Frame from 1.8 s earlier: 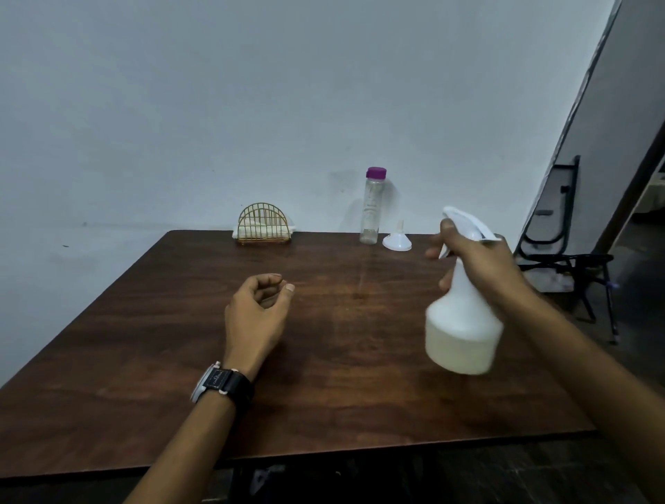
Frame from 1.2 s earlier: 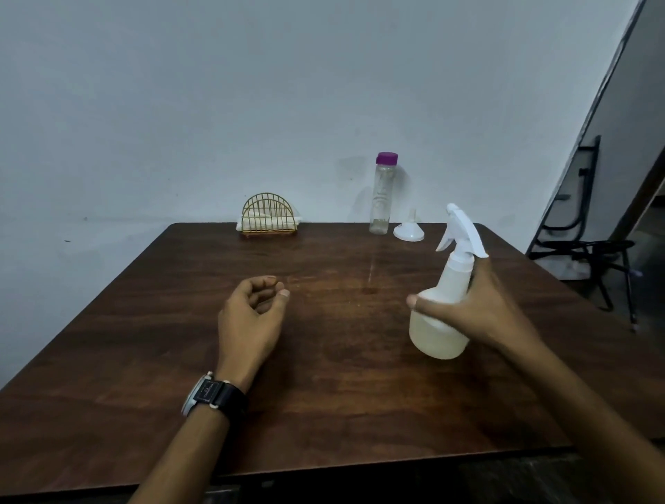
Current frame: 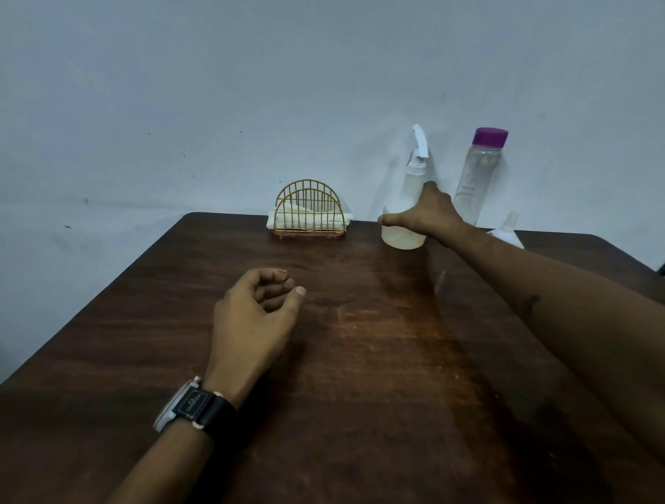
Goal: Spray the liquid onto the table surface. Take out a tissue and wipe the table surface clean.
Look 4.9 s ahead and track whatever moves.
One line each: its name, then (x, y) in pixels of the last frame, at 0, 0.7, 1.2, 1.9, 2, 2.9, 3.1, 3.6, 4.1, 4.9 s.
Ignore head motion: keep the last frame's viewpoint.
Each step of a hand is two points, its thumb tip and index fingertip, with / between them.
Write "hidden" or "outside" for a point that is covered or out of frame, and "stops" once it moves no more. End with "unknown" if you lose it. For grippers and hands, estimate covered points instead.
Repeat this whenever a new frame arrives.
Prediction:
white tissue: hidden hidden hidden hidden hidden hidden (329, 215) (330, 215) (334, 214) (345, 192)
right hand: (377, 218)/(416, 194) (362, 219)/(355, 210) (347, 210)/(339, 207) (343, 217)/(341, 220) (336, 220)/(338, 218) (348, 226)/(338, 214) (348, 224)/(344, 216) (353, 214)/(344, 214) (359, 217)/(350, 212) (360, 158)/(352, 158)

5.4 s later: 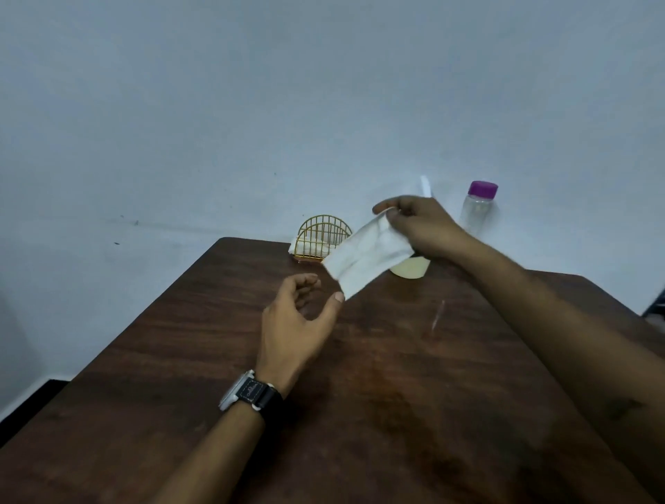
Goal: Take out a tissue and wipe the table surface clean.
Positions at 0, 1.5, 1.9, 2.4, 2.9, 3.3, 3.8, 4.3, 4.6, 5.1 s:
white tissue: (367, 254) (461, 425) (468, 411) (469, 461) (437, 435) (341, 371) (387, 390) (427, 349) (357, 335) (585, 356)
left hand: (341, 294)/(318, 278) (422, 370)/(412, 361) (446, 379)/(415, 355) (443, 415)/(415, 347) (308, 358)/(307, 345) (297, 337)/(307, 325) (309, 337)/(317, 328) (293, 325)/(299, 316) (293, 321)/(297, 312) (302, 318)/(306, 313)
right hand: (397, 213)/(376, 213) (475, 367)/(472, 368) (480, 367)/(471, 364) (479, 394)/(487, 372) (431, 447)/(428, 387) (324, 386)/(325, 346) (369, 405)/(370, 359) (410, 352)/(411, 324) (334, 339)/(341, 314) (556, 347)/(564, 333)

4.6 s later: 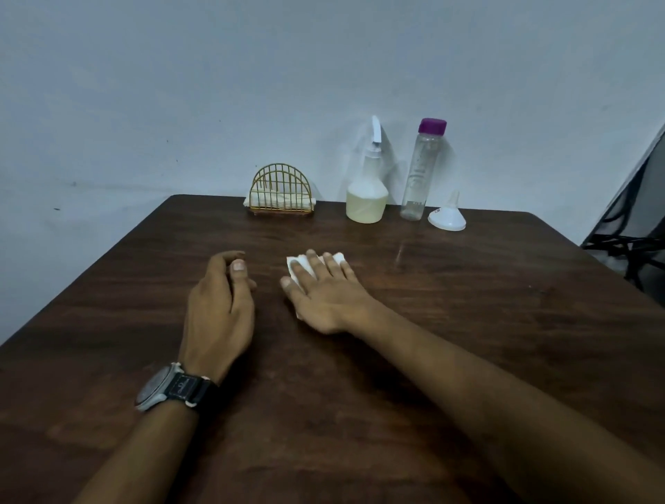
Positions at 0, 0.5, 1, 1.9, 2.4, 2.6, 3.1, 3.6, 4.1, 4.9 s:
white tissue: (310, 275) (520, 278) (322, 317) (430, 388) (361, 434) (328, 451) (379, 336) (444, 299) (284, 295) (390, 391)
left hand: (237, 261)/(243, 254) (244, 256)/(251, 254) (256, 264)/(261, 253) (251, 289)/(260, 276) (256, 286)/(267, 276) (256, 288)/(264, 271) (248, 291)/(258, 267) (255, 286)/(265, 272) (245, 281)/(253, 271) (311, 315)/(318, 304)
right hand: (285, 280)/(295, 257) (495, 271)/(505, 261) (305, 325)/(305, 294) (431, 419)/(411, 359) (335, 480)/(330, 398) (315, 487)/(302, 407) (359, 349)/(360, 308) (428, 296)/(428, 276) (256, 314)/(267, 281) (396, 372)/(396, 308)

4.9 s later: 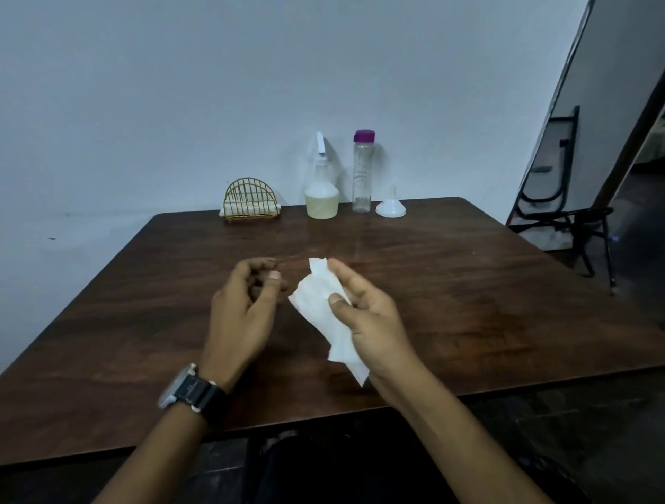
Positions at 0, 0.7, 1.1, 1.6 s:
white tissue: (327, 315) (392, 315) (512, 377) outside
left hand: (271, 273)/(275, 266) (366, 285)/(331, 256) (515, 341)/(483, 298) (580, 483)/(584, 439)
right hand: (329, 301)/(327, 262) (400, 297)/(391, 270) (490, 338)/(487, 334) outside/(642, 503)

